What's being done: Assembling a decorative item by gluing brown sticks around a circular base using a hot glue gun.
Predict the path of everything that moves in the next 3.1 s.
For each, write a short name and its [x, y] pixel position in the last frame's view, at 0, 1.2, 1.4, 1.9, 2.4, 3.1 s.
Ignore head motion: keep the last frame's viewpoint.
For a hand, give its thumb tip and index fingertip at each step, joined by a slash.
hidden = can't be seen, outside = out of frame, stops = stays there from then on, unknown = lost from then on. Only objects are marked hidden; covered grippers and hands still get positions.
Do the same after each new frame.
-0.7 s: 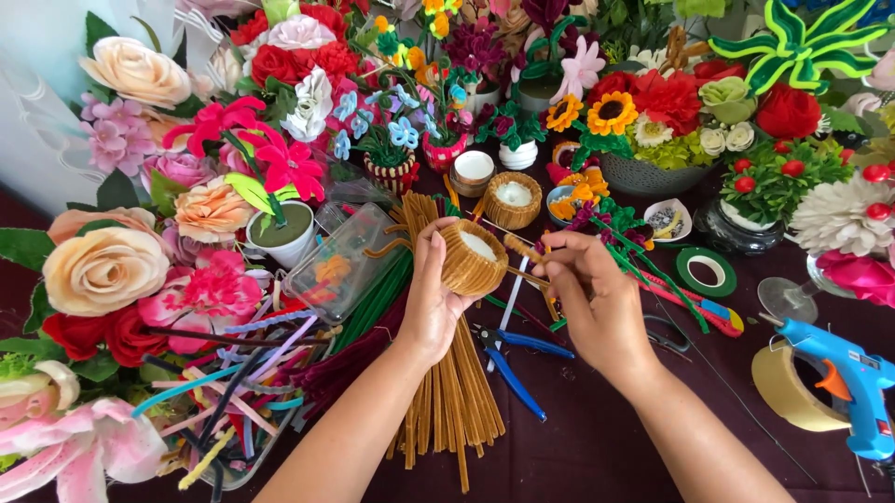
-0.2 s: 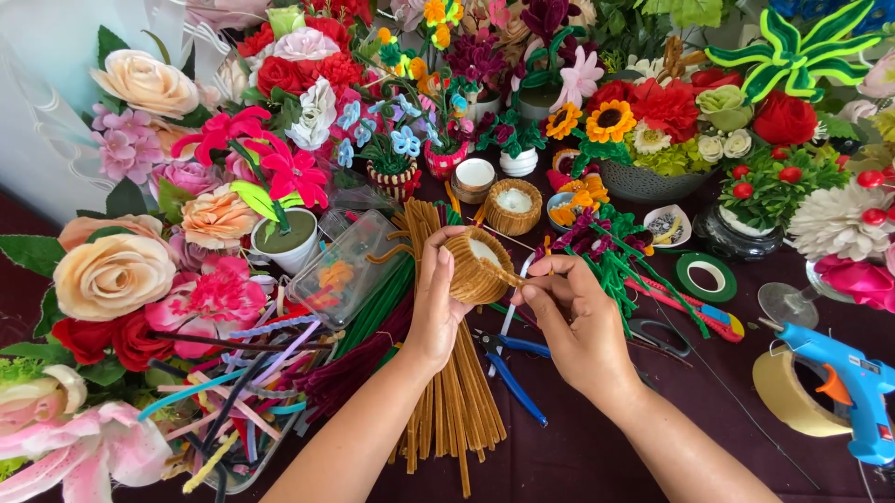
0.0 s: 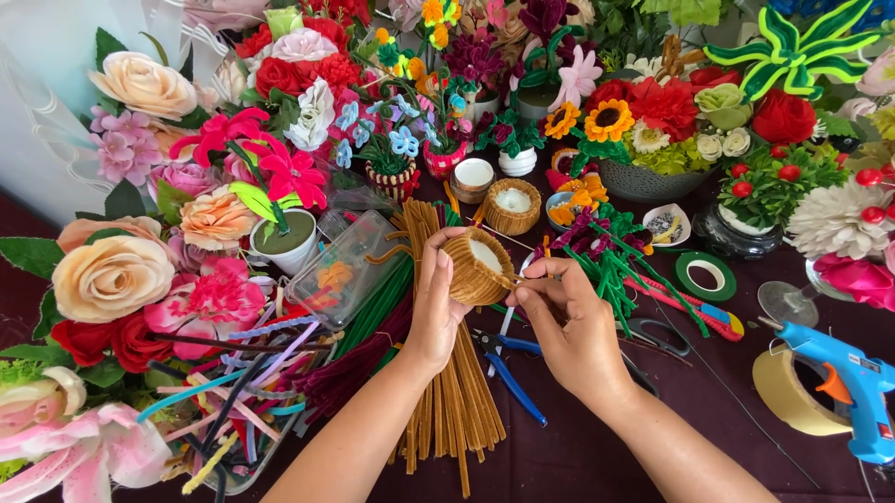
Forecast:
small pot wrapped in brown pipe cleaners: [477, 267] [477, 268] [478, 268] [478, 270] [456, 258] [466, 265]
braided brown pipe cleaner strip: [526, 288] [541, 305] [541, 305] [541, 309] [567, 331] [575, 325]
left hand: [443, 251]/[464, 232] [479, 267]/[465, 237] [453, 259]/[464, 234] [478, 269]/[464, 239] [442, 247]/[438, 224] [441, 254]/[450, 233]
right hand: [524, 293]/[526, 277] [519, 297]/[522, 278] [519, 300]/[522, 281] [515, 303]/[519, 284] [510, 303]/[498, 298] [520, 304]/[507, 292]

